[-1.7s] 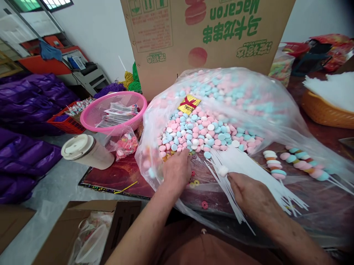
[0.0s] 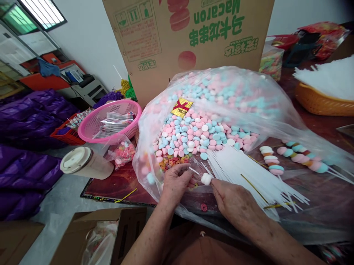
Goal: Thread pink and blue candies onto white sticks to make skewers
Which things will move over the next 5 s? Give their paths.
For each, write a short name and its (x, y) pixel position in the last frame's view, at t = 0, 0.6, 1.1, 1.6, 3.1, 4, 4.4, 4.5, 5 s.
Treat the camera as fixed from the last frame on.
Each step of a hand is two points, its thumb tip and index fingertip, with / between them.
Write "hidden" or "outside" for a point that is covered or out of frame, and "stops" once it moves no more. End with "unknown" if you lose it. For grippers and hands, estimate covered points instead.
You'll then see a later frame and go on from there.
white stick skewer with candies: (206, 179) (207, 178) (204, 172) (200, 155) (208, 176) (193, 180) (204, 182) (209, 175) (212, 177)
blue and pink candy pair: hidden hidden hidden hidden (190, 163) (185, 171) (199, 169) (202, 169) (203, 172)
left hand: (191, 171)/(191, 166) (187, 169)/(189, 163) (194, 174)/(198, 163) (181, 156)/(181, 157) (192, 169)/(192, 160) (181, 158)/(187, 162) (195, 167)/(201, 171) (189, 163)/(193, 163) (182, 164)/(183, 161)
right hand: (218, 187)/(214, 193) (218, 188)/(214, 192) (212, 176)/(209, 181) (204, 156)/(204, 157) (222, 189)/(218, 192) (203, 186)/(201, 196) (210, 187)/(207, 194) (214, 181)/(213, 189) (220, 185)/(222, 194)

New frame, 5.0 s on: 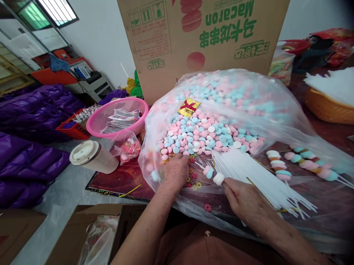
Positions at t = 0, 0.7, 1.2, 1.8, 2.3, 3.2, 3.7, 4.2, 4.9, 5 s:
white stick skewer with candies: (218, 178) (214, 181) (218, 178) (214, 169) (195, 141) (218, 177) (217, 179) (213, 182) (204, 179) (203, 180)
blue and pink candy pair: (209, 172) (206, 175) (209, 172) (206, 164) (207, 167) (210, 171) (209, 175) (207, 176) (199, 175) (198, 174)
white and pink candy pair: hidden hidden hidden hidden (180, 154) (193, 163) (193, 165) (197, 166) (191, 166) (191, 167)
left hand: (188, 163)/(189, 161) (200, 173)/(202, 168) (193, 162)/(193, 161) (196, 163)/(197, 158) (183, 153)/(182, 151) (197, 164)/(192, 157) (196, 167)/(191, 158) (196, 171)/(198, 161) (188, 159)/(195, 164) (188, 159)/(195, 165)
right hand: (226, 186)/(227, 196) (227, 191)/(221, 194) (228, 187)/(225, 194) (219, 175)/(218, 183) (194, 145)/(197, 144) (232, 187)/(231, 196) (236, 195)/(232, 201) (234, 198)/(227, 200) (221, 196)/(213, 195) (219, 195)/(210, 194)

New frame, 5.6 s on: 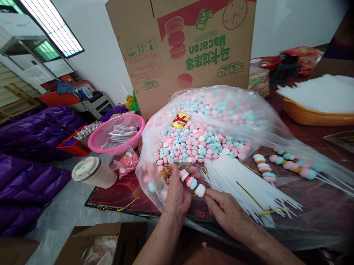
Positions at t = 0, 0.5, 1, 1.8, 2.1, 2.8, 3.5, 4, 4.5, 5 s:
white stick skewer with candies: (196, 187) (219, 174) (282, 160) hidden hidden hidden hidden hidden hidden hidden
white stick skewer with candies: hidden hidden hidden hidden (248, 163) (238, 147) (221, 163) (209, 172) (209, 182) (215, 179)
blue and pink candy pair: (192, 183) (215, 172) hidden hidden hidden hidden hidden hidden hidden hidden
white and pink candy pair: (184, 175) (203, 164) hidden hidden hidden hidden hidden hidden hidden hidden
blue and pink candy pair: hidden hidden hidden hidden hidden hidden (207, 168) (191, 171) (194, 175) (214, 178)
left hand: (175, 163)/(187, 165) (185, 157)/(190, 162) (216, 182)/(215, 178) (219, 193)/(222, 191) (205, 157)/(204, 159) (207, 155)/(203, 152) (213, 170)/(209, 166) (197, 172)/(195, 168) (194, 179)/(197, 172) (188, 180)/(186, 169)
right hand: (206, 194)/(210, 209) (244, 191)/(237, 193) (269, 166)/(275, 159) (244, 177)/(246, 185) (247, 167)/(245, 174) (233, 150)/(229, 149) (211, 166)/(210, 167) (217, 181)/(207, 173) (234, 200)/(216, 185) (220, 188)/(220, 195)

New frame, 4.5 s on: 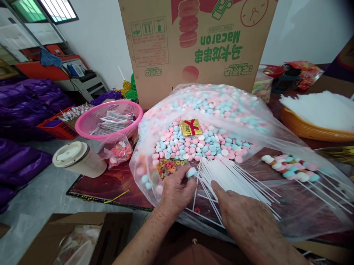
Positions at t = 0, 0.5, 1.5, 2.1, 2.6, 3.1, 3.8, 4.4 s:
white stick skewer with candies: (206, 182) (211, 179) (198, 187) (197, 187) (205, 150) (180, 156) (193, 163) (197, 177)
blue and pink candy pair: (191, 173) (210, 178) (197, 187) (198, 187) (205, 150) (180, 156) (189, 166) (199, 178)
pink and white candy pair: hidden hidden hidden hidden hidden (171, 167) (183, 167) (181, 166)
left hand: (191, 178)/(195, 171) (183, 177)/(182, 166) (178, 177)/(180, 173) (190, 179)/(196, 183) (185, 159)/(187, 157) (175, 167)/(170, 162) (188, 170)/(182, 163) (185, 170)/(180, 161)
right hand: (229, 202)/(212, 185) (216, 189)/(214, 195) (211, 196)/(206, 202) (203, 192)/(202, 203) (203, 159)/(205, 166) (189, 161)/(187, 159) (187, 163)/(189, 169) (211, 191)/(207, 193)

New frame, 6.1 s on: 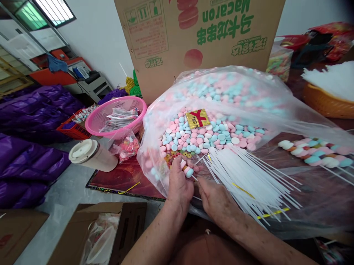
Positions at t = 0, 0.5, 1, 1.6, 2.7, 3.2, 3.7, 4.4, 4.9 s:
white stick skewer with candies: (188, 172) (222, 165) (217, 170) (210, 174) (210, 170) (233, 142) (222, 134) (216, 172) (216, 176)
blue and pink candy pair: (189, 172) (225, 168) (221, 173) (214, 176) (214, 172) (236, 145) (225, 140) (223, 177) (224, 181)
pink and white candy pair: (183, 165) (214, 159) (212, 166) (204, 169) (204, 165) (229, 138) (219, 128) (208, 166) (211, 172)
round blue candy: hidden hidden hidden hidden hidden hidden (189, 149) (190, 159) (194, 161)
left hand: (181, 156)/(184, 160) (194, 155)/(193, 154) (195, 159)/(195, 156) (192, 163)/(194, 160) (192, 159)/(191, 157) (200, 150)/(199, 140) (191, 152)/(187, 147) (195, 161)/(190, 156) (195, 165)/(193, 155)
right hand: (203, 186)/(197, 189) (232, 175)/(231, 183) (230, 179)/(229, 185) (226, 185)/(221, 187) (223, 180)/(223, 186) (229, 152)/(232, 159) (212, 146)/(211, 146) (222, 183)/(220, 185) (234, 191)/(238, 201)

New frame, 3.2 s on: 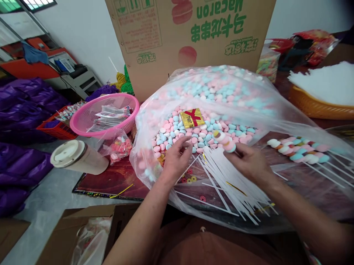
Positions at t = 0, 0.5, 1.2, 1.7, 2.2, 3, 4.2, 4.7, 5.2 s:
white stick skewer with candies: (226, 143) (216, 135) (211, 173) (211, 176) (205, 177) (198, 174) hidden hidden hidden
white stick: hidden hidden hidden hidden hidden hidden (256, 149) (227, 139) (222, 152)
blue and pink candy pair: (230, 146) (219, 141) (218, 178) (218, 181) (211, 180) (201, 179) hidden hidden hidden
pink and white candy pair: (222, 138) (214, 129) (204, 167) (205, 172) (199, 172) (195, 171) hidden hidden hidden
round blue candy: hidden (184, 150) (185, 161) (189, 163) (188, 166) (194, 162) hidden hidden hidden
left hand: (194, 151)/(193, 140) (186, 153)/(181, 148) (190, 162)/(185, 157) (190, 167)/(188, 156) (184, 162)/(187, 161) (197, 155)/(198, 162) (206, 171)/(206, 172) (202, 151)/(200, 152) (208, 162)/(210, 159)
right hand: (223, 153)/(226, 159) (207, 147)/(206, 147) (218, 184)/(215, 186) (229, 191)/(232, 201) (219, 189)/(219, 198) (205, 190)/(200, 187) (256, 154)/(256, 160) (228, 141)/(229, 142) (211, 155)/(211, 157)

